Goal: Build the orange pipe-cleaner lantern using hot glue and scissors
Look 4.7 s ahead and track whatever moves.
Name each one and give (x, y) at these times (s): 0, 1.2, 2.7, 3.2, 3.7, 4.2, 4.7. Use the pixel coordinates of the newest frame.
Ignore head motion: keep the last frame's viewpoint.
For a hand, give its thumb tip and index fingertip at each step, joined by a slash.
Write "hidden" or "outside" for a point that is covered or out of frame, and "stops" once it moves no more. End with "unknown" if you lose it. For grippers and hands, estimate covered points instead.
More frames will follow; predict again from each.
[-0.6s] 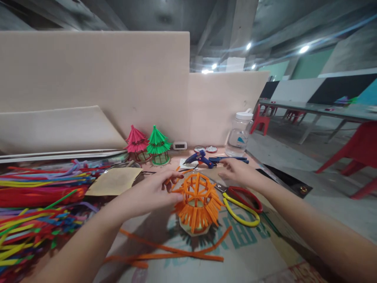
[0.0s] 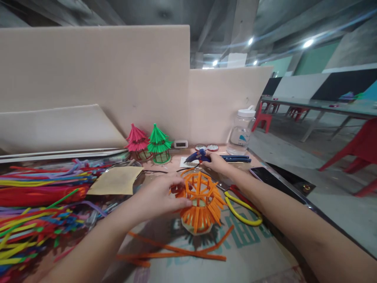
orange pipe-cleaner lantern: (199, 202) (188, 192) (188, 193) (193, 198) (193, 204) stops
short orange pipe-cleaner piece: hidden hidden hidden hidden (170, 169) (171, 162) (186, 174)
left hand: (192, 200)/(185, 198) (181, 193)/(185, 187) (182, 193)/(187, 185) (184, 195)/(182, 192) (172, 186)/(176, 181) (163, 167)/(164, 166) (187, 184)/(187, 187)
right hand: (201, 160)/(201, 156) (215, 191)/(224, 189) (214, 189)/(219, 185) (225, 167)/(220, 178) (198, 160)/(199, 157) (208, 160)/(208, 157) (201, 188)/(192, 181)

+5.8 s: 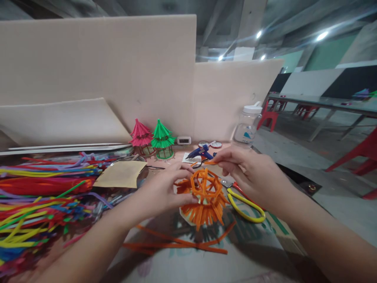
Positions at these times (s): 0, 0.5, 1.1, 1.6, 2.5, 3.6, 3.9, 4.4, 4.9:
short orange pipe-cleaner piece: (205, 162) (201, 177) (201, 178) (201, 178) hidden hidden hidden hidden hidden
right hand: (224, 162)/(213, 163) (211, 175)/(207, 181) (207, 181)/(203, 182) (209, 178)/(206, 178) (215, 180)/(209, 184) (222, 180)/(210, 185) (222, 182)/(213, 186) (212, 180)/(211, 182) (212, 183)/(214, 192)

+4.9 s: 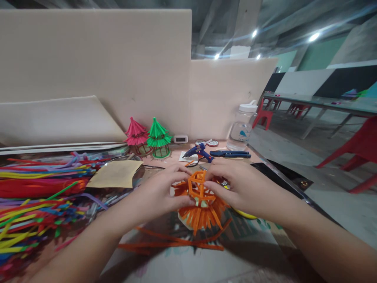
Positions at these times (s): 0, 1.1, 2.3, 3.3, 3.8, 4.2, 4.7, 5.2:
orange pipe-cleaner lantern: (200, 200) (196, 201) (196, 199) (182, 195) stops
blue hot glue gun: (198, 150) (198, 150) (227, 133) (224, 145) (225, 155) (222, 155) (222, 160) (217, 163)
left hand: (195, 201)/(199, 188) (187, 198)/(193, 185) (185, 205)/(187, 164) (172, 202)/(178, 172) (173, 171)/(176, 173) (175, 173)/(178, 173) (175, 173)/(177, 175) (174, 168)/(176, 170)
right hand: (208, 182)/(210, 190) (214, 159)/(212, 151) (215, 141)/(213, 141) (214, 153)/(210, 158) (221, 164)/(220, 172) (218, 163)/(224, 175) (220, 172)/(223, 179) (208, 176)/(212, 176)

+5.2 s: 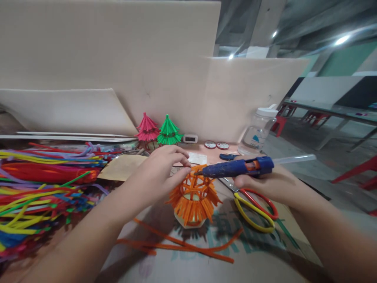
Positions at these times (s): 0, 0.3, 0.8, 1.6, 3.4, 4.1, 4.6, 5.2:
blue hot glue gun: (239, 168) (239, 170) (237, 166) (234, 161) (239, 164) (240, 162) (250, 160) (250, 164)
right hand: (227, 180)/(228, 181) (225, 181)/(220, 179) unknown

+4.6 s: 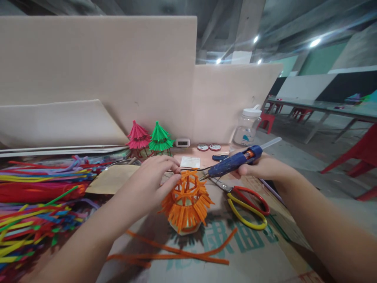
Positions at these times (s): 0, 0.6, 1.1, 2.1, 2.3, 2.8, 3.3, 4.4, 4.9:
blue hot glue gun: (237, 161) (237, 165) (237, 166) (237, 164) (236, 165) (207, 151) (199, 154) (202, 155) (202, 155)
left hand: (180, 174)/(180, 178) (179, 174)/(180, 176) (180, 174)/(180, 176) (181, 175)/(180, 178) (181, 175)/(180, 177) (181, 175)/(180, 178) (181, 177)/(181, 179) (182, 176)/(185, 173) (189, 178)/(193, 180)
right hand: (236, 172)/(238, 176) (235, 180)/(226, 173) (232, 181)/(222, 171) (232, 178)/(222, 168) (232, 179)/(226, 172) (205, 158)/(207, 155) (198, 160)/(199, 156) (213, 184)/(196, 175) (200, 187)/(197, 189)

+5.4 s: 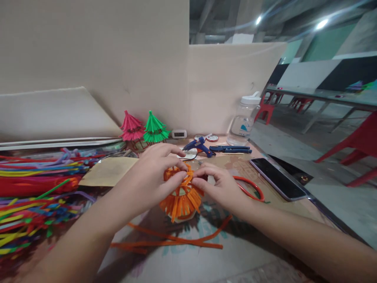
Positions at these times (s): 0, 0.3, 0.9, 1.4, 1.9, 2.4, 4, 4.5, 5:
orange pipe-cleaner lantern: (181, 193) (181, 192) (181, 192) (181, 190) (191, 189) (196, 192) (192, 190) (197, 174) (191, 173)
left hand: (183, 171)/(185, 174) (183, 171)/(186, 175) (185, 172)/(186, 176) (174, 187)/(176, 159) (194, 197)/(193, 173) (194, 201)/(196, 180) (175, 189)/(175, 156) (185, 195)/(187, 179) (179, 185)/(181, 182)
right hand: (191, 179)/(191, 182) (192, 179)/(191, 183) (192, 179)/(191, 183) (194, 175)/(192, 179) (202, 168)/(199, 171) (197, 180)/(197, 186) (208, 201)/(198, 200) (205, 182)/(207, 187) (205, 186)/(203, 190)

